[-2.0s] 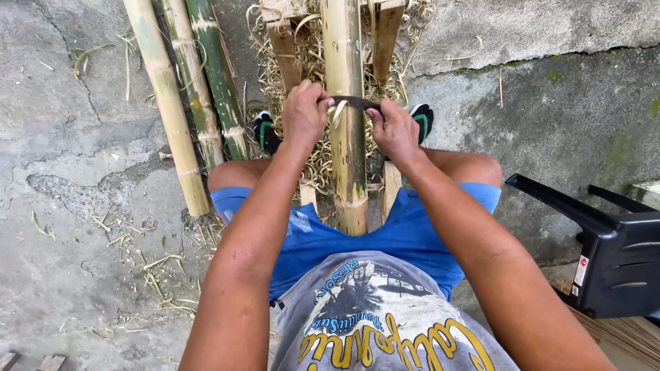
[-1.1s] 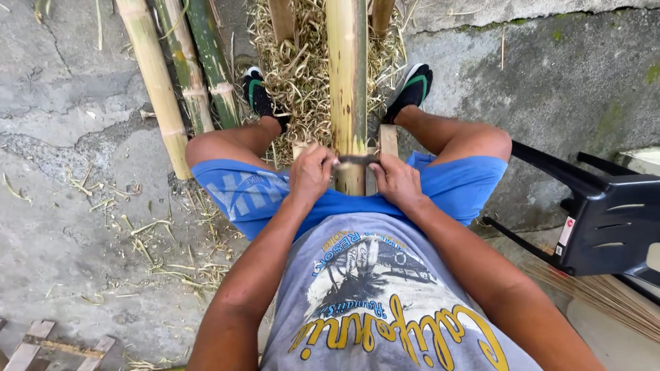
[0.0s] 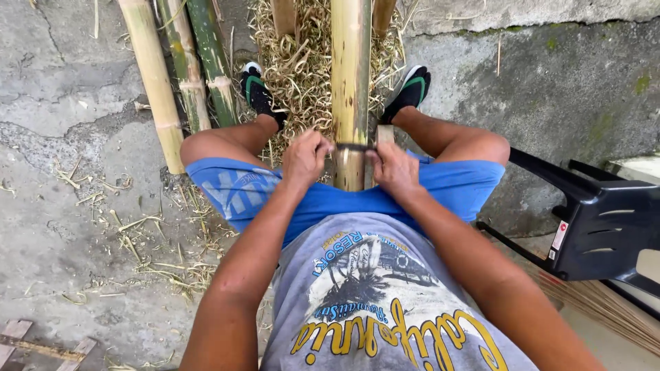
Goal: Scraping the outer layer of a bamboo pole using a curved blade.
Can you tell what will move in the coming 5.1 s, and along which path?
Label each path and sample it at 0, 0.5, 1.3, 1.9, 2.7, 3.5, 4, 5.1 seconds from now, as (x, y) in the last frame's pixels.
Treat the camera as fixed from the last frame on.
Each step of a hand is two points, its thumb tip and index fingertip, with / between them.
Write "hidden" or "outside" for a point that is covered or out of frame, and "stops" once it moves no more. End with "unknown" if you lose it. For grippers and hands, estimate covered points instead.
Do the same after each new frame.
curved blade: (355, 147) (356, 92) (361, 128) (360, 114) (359, 110) (350, 142) (353, 139) (380, 110)
left hand: (332, 146)/(326, 149) (331, 90)/(325, 94) (336, 126)/(330, 129) (333, 117)/(327, 120) (336, 113)/(331, 114) (327, 144)/(324, 144) (330, 140)/(328, 142) (351, 178)/(351, 179)
right hand: (369, 151)/(379, 153) (375, 98)/(386, 104) (373, 136)/(383, 140) (374, 124)/(383, 127) (375, 119)/(384, 122) (364, 146)/(376, 149) (371, 145)/(382, 149) (402, 131)/(398, 144)

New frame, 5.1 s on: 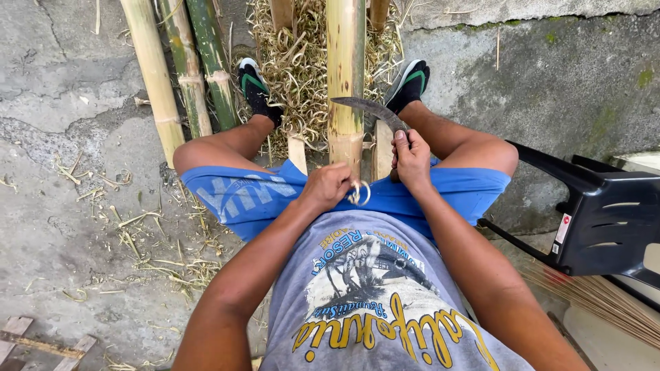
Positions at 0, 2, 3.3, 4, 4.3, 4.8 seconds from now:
curved blade: (377, 109) hidden (358, 130) outside outside (366, 23)
left hand: (348, 178)/(348, 178) outside (331, 136)/(327, 136) outside outside (329, 24)/(326, 33)
right hand: (399, 131)/(396, 143) outside (374, 138)/(380, 139) outside outside (385, 28)/(394, 38)

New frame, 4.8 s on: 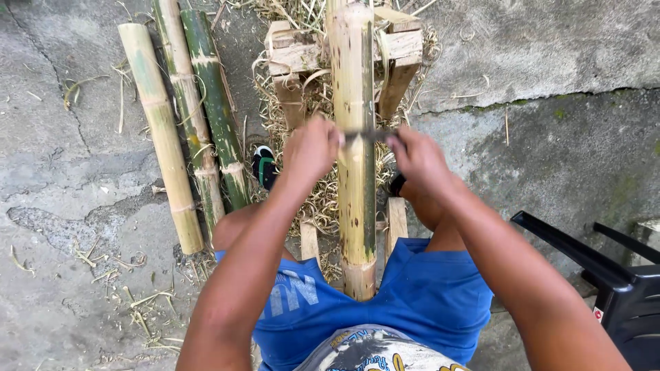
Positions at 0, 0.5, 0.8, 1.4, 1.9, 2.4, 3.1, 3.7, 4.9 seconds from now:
curved blade: (370, 135) (358, 52) outside (350, 1) (365, 80) (356, 19) (354, 189) (367, 143) (370, 90)
left hand: (334, 137)/(332, 144) (325, 55)/(322, 65) (317, 1)/(312, 6) (323, 5)/(314, 10) (330, 72)/(320, 82) (325, 16)/(321, 25) (323, 185)/(320, 192) (340, 142)/(334, 145) (340, 86)/(330, 94)
right hand: (389, 140)/(398, 147) (381, 56)/(395, 70) (371, 2)/(391, 11) (373, 8)/(385, 26) (382, 89)/(396, 102) (381, 27)/(395, 42) (371, 192)/(383, 197) (383, 150)/(391, 157) (385, 96)/(395, 106)

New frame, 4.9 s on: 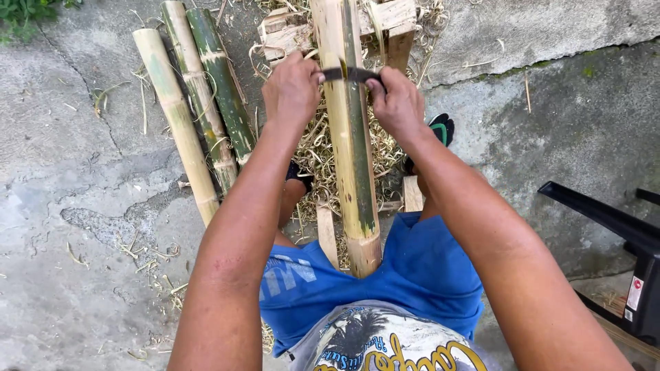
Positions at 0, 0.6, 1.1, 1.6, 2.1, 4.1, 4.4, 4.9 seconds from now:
curved blade: (354, 74) (366, 177) (365, 245) (352, 118) (348, 101) outside outside (354, 61)
left hand: (322, 74)/(314, 83) (337, 180)/(334, 179) (339, 248)/(335, 246) (317, 119)/(315, 123) (313, 105)/(311, 112) outside outside (322, 52)/(318, 58)
right hand: (370, 79)/(383, 89) (381, 182)/(393, 184) (381, 246)/(393, 247) (372, 121)/(384, 127) (363, 104)/(379, 107) outside (364, 11)/(367, 27) (371, 65)/(381, 72)

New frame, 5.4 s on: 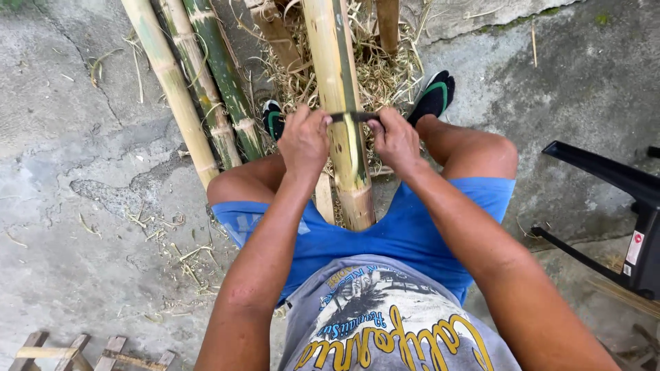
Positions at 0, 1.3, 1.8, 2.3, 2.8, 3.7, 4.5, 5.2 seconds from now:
curved blade: (356, 116) outside outside (349, 48) (362, 162) outside outside outside
long partly scraped bamboo pole: (338, 93) (338, 93) (338, 93) (338, 93) (338, 93) (345, 75) (356, 79) (356, 79)
left hand: (329, 116)/(324, 117) outside outside (317, 49)/(314, 57) (336, 164)/(334, 167) (375, 128)/(310, 101) (323, 80)/(279, 50) outside
right hand: (371, 118)/(382, 121) outside outside (367, 50)/(380, 54) (377, 164)/(388, 164) (432, 38)/(418, 55) outside outside

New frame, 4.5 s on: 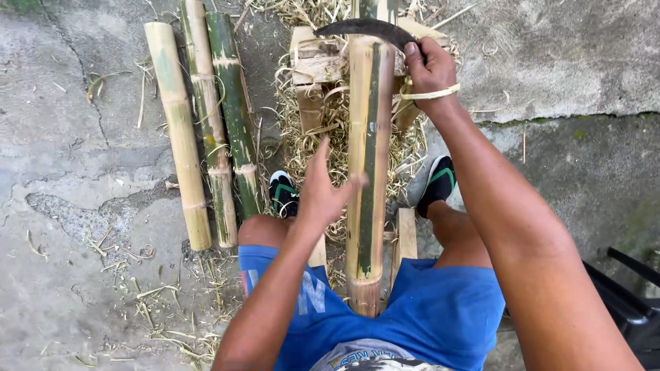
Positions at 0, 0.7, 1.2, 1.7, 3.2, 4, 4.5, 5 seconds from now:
curved blade: (373, 28) (381, 44) (376, 154) (371, 242) (390, 27) (355, 214) (355, 273) (357, 173)
left hand: (364, 179)/(323, 138) (350, 37)/(346, 47) (346, 143)/(339, 151) (340, 241)/(337, 243) unknown
right hand: (409, 44)/(414, 60) (407, 56)/(410, 70) (394, 163)/(409, 169) (388, 247)/(400, 252) (397, 34)/(401, 45) (372, 220)/(387, 226) (371, 275)/(386, 281) (379, 185)/(393, 192)

